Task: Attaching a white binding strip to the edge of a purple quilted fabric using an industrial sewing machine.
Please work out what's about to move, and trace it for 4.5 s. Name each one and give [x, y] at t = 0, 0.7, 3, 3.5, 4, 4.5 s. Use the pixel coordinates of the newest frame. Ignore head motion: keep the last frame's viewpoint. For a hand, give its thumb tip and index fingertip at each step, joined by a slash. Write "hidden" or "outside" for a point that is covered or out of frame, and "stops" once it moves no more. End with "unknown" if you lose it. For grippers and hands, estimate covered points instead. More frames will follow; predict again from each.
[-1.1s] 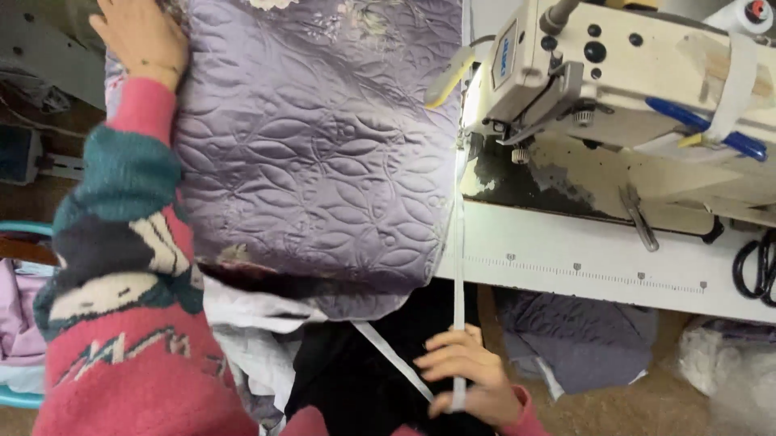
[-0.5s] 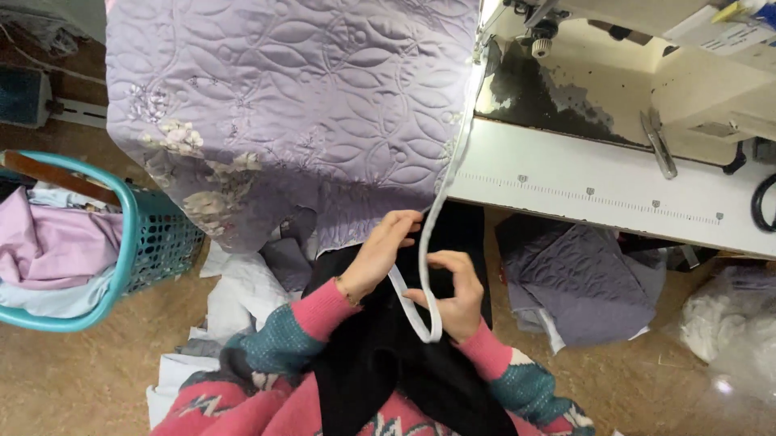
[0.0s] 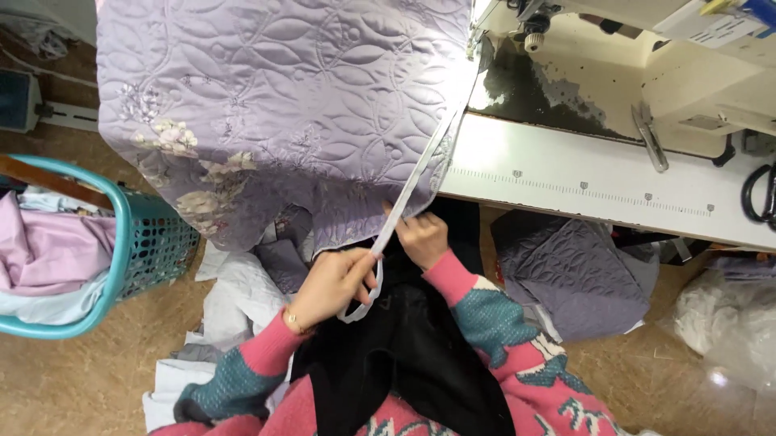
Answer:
purple quilted floral fabric: [285, 109] [291, 125] [296, 1] [306, 4] [317, 24] [315, 61]
white binding strip: [398, 212] [447, 235] [471, 120] [465, 85] [484, 106] [468, 124]
left hand: [373, 258]/[385, 268] [445, 314]/[449, 342] unknown
right hand: [395, 213]/[394, 216] [435, 277]/[435, 271] [476, 109]/[459, 97] [434, 179]/[436, 168] [467, 176]/[459, 208] [515, 138]/[486, 116]

